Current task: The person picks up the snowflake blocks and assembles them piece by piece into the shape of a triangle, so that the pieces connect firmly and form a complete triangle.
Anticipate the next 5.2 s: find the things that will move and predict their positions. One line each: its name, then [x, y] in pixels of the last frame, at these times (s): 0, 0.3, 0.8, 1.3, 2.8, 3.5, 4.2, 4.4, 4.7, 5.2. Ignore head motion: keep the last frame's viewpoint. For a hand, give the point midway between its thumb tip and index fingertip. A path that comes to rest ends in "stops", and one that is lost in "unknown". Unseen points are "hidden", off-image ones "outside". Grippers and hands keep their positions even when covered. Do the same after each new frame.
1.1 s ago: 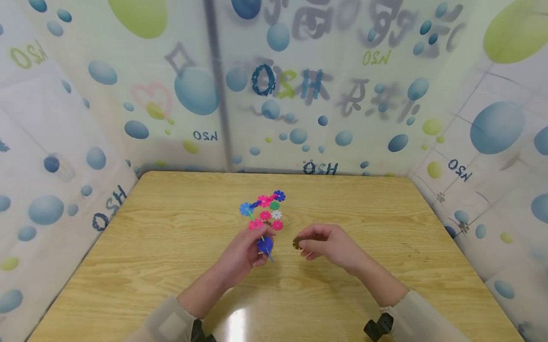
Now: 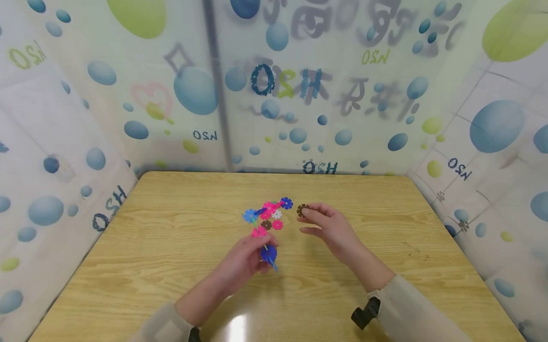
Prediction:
multicolored snowflake block chain: [270, 208] [277, 214] [278, 220] [276, 231] [267, 239] stops
brown snowflake block: [302, 210] [298, 208] [299, 211] [294, 218] [290, 225] [288, 223] stops
left hand: [268, 242] [276, 247] [265, 232] [262, 226] [267, 227] [266, 227] [267, 227] [268, 226] stops
right hand: [298, 212] [294, 208] [292, 211] [289, 221] [288, 227] [287, 226] [284, 229] stops

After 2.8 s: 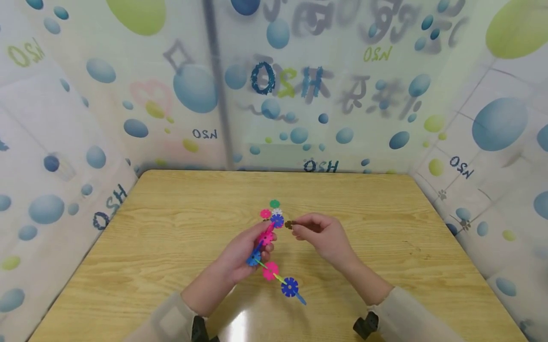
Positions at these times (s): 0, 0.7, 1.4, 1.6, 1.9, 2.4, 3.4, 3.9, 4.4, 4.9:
brown snowflake block: [290, 224] [288, 222] [286, 224] [286, 224] [285, 224] [285, 223] [282, 226] [281, 226] stops
right hand: [289, 226] [287, 225] [285, 228] [284, 228] [283, 228] [281, 229] [277, 231] [279, 230] [277, 232] [274, 228]

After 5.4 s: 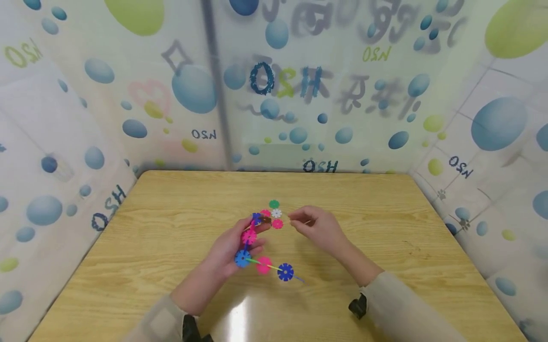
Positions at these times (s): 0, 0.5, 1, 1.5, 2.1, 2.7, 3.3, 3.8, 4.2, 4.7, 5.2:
multicolored snowflake block chain: [249, 237] [241, 234] [241, 233] [245, 235] [256, 242] stops
brown snowflake block: [265, 220] [257, 216] [256, 216] [259, 218] [272, 224] stops
pink snowflake block: [277, 224] [277, 224] [280, 224] [293, 233] [292, 225] [289, 228] [288, 228] [287, 230] stops
left hand: [253, 218] [243, 215] [242, 215] [245, 217] [260, 227] stops
right hand: [285, 222] [275, 223] [274, 224] [288, 234] [291, 224] [286, 226] [285, 226] [282, 231] stops

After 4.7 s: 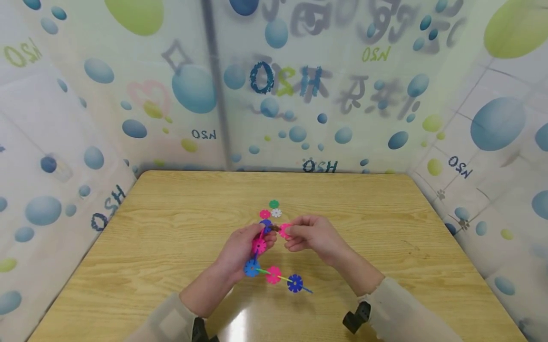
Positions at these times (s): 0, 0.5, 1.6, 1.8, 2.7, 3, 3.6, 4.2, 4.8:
multicolored snowflake block chain: [259, 246] [258, 244] [254, 246] [249, 244] [240, 240] [243, 241] [247, 242] [249, 243] [251, 243]
brown snowflake block: [276, 228] [272, 226] [270, 227] [264, 225] [255, 221] [257, 222] [261, 223] stops
pink snowflake block: [285, 231] [283, 230] [279, 230] [273, 228] [263, 223] [266, 224] [270, 226] stops
white snowflake block: [277, 213] [277, 213] [277, 213] [277, 213] [286, 223] [288, 225] [295, 233] [288, 227] [286, 225]
left hand: [264, 227] [263, 226] [259, 226] [253, 225] [244, 222] [247, 221] [253, 220] stops
right hand: [282, 230] [280, 230] [279, 226] [285, 220] [286, 227] [286, 223] [291, 233] [284, 230] [283, 228]

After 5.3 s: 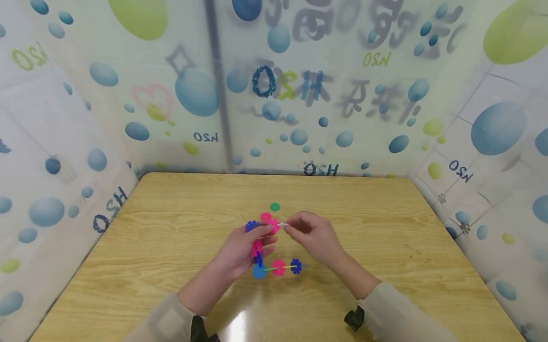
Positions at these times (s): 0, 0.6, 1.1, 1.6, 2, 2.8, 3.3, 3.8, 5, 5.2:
multicolored snowflake block chain: [257, 249] [256, 251] [257, 250] [244, 250] [236, 247] [242, 251] [250, 248] [253, 243] stops
pink snowflake block: [272, 226] [274, 229] [275, 229] [262, 227] [252, 224] [260, 227] [270, 224] [272, 217] stops
white snowflake block: [283, 225] [284, 227] [283, 227] [270, 225] [261, 222] [269, 225] [280, 223] [283, 217] stops
brown snowflake block: [268, 228] [268, 228] [268, 228] [268, 228] [268, 228] [289, 235] [292, 234] [301, 230] [299, 219] [298, 220]
left hand: [267, 227] [270, 232] [270, 231] [257, 229] [248, 225] [257, 228] [266, 223] [271, 216] [273, 221] [273, 222]
right hand: [280, 228] [281, 230] [279, 230] [286, 222] [268, 228] [289, 240] [287, 236] [295, 234] [296, 218] [295, 219]

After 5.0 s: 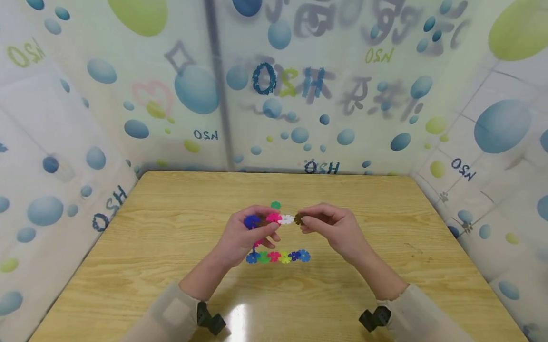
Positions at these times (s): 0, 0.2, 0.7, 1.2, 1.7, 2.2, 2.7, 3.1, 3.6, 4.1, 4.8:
multicolored snowflake block chain: [256, 244] [256, 244] [257, 245] [258, 245] [261, 246] [260, 246] [242, 245] [225, 245] [225, 244] [231, 245] [237, 246]
pink snowflake block: [274, 219] [274, 219] [274, 218] [275, 219] [275, 218] [275, 218] [257, 215] [240, 214] [240, 214] [246, 214] [252, 217]
white snowflake block: [287, 219] [287, 219] [286, 220] [286, 220] [285, 219] [285, 221] [267, 215] [249, 213] [249, 213] [255, 214] [262, 217]
brown snowflake block: [300, 219] [299, 220] [297, 220] [297, 220] [296, 218] [294, 220] [277, 212] [259, 210] [259, 211] [266, 212] [272, 215]
pink snowflake block: [266, 216] [266, 216] [266, 216] [266, 216] [266, 216] [266, 216] [266, 216] [266, 216] [275, 222] [294, 234] [299, 235]
left hand: [274, 221] [274, 221] [276, 221] [279, 223] [280, 222] [279, 223] [259, 218] [242, 217] [242, 217] [248, 218] [253, 220]
right hand: [297, 217] [296, 218] [294, 218] [293, 216] [292, 214] [288, 216] [293, 211] [274, 218] [274, 226] [293, 238] [293, 235]

